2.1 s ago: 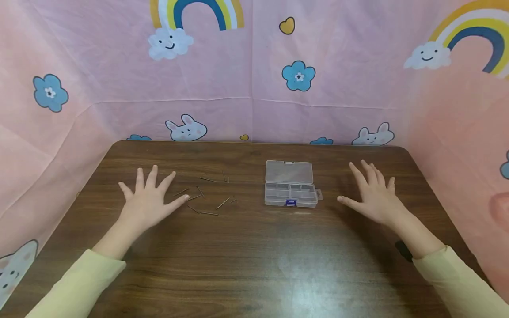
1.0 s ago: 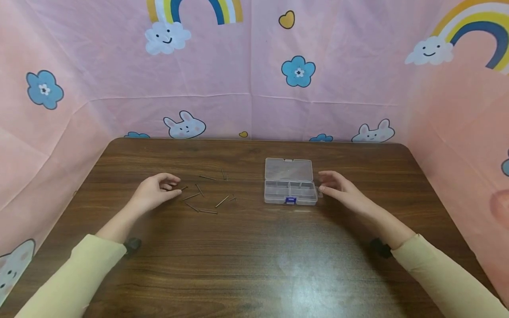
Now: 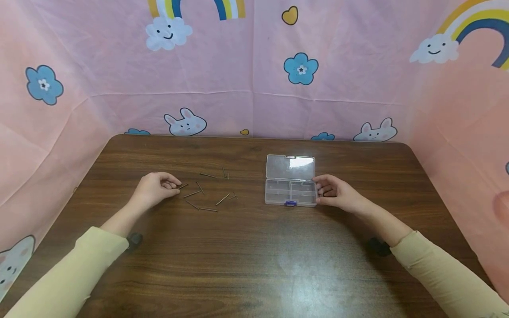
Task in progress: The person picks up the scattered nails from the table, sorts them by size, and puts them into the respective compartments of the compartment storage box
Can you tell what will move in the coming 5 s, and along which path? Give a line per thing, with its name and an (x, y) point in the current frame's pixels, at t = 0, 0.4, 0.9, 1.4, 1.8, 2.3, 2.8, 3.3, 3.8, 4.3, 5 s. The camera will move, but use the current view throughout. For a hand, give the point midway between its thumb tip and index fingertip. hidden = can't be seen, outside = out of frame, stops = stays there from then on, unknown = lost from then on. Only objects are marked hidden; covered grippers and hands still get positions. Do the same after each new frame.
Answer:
long metal nail: (182, 186) (184, 186) (192, 181) (218, 180) (237, 180) (259, 181) (275, 182) (279, 184) (278, 186) stops
left hand: (172, 189) (172, 189) (181, 184) (206, 181) (226, 180) (247, 181) (263, 181) (267, 183) (267, 183) (256, 176) (223, 169)

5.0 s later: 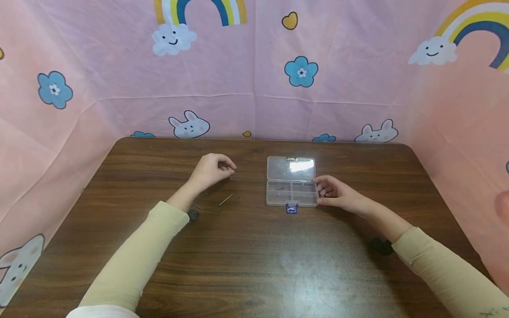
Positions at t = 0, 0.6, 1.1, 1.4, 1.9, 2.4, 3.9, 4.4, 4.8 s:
long metal nail: (212, 177) (212, 177) (212, 177) (213, 178) (213, 177) (213, 175) (257, 179) (274, 182) (281, 184)
left hand: (226, 170) (208, 169) (202, 173) (202, 174) (201, 175) (200, 174) (243, 178) (261, 181) (268, 182)

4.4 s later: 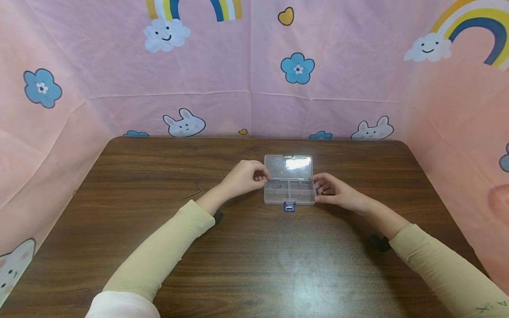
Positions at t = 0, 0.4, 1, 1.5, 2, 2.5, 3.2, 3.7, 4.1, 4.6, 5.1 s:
left hand: (258, 180) (265, 181) (268, 183) (268, 184) (256, 176) (223, 166) (193, 173) (188, 182) (186, 188) stops

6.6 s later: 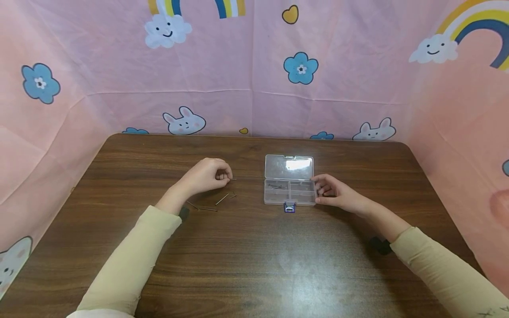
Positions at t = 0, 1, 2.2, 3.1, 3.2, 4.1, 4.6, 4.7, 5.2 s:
long metal nail: (234, 180) (273, 178) (281, 186) hidden hidden hidden hidden hidden hidden
left hand: (220, 179) (260, 177) (271, 186) (246, 175) (241, 174) (205, 170) (195, 174) (194, 175) (190, 182)

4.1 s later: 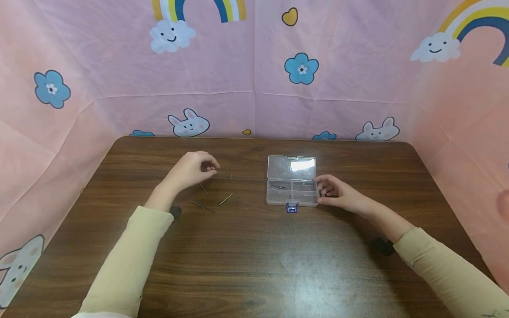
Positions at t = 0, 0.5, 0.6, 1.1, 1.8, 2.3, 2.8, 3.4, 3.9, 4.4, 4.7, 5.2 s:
long metal nail: (204, 188) (204, 188) (204, 188) (204, 188) (208, 187) (214, 185) (225, 179) (247, 177) (262, 178) (274, 182) (279, 184) (280, 186)
left hand: (208, 170) (199, 174) (198, 176) (194, 182) (194, 186) (197, 184) (210, 179) (231, 176) (247, 178) (260, 180) (264, 182) (268, 184)

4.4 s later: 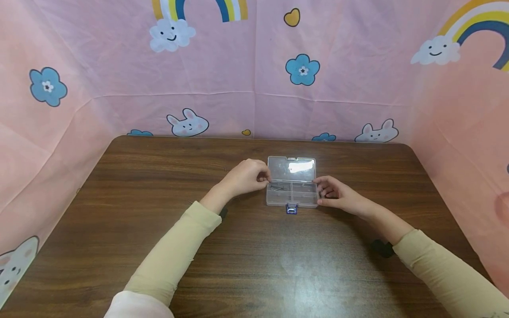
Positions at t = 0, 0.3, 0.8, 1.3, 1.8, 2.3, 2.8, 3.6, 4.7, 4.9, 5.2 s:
long metal nail: (196, 205) (196, 205) (196, 205) (196, 205) (196, 205) (196, 205) (196, 205) (197, 203) (201, 196) (206, 193) (216, 188)
left hand: (259, 181) (264, 183) (267, 185) (260, 180) (239, 177) (218, 180) (202, 189) (189, 199) (189, 195) (194, 191) (204, 186)

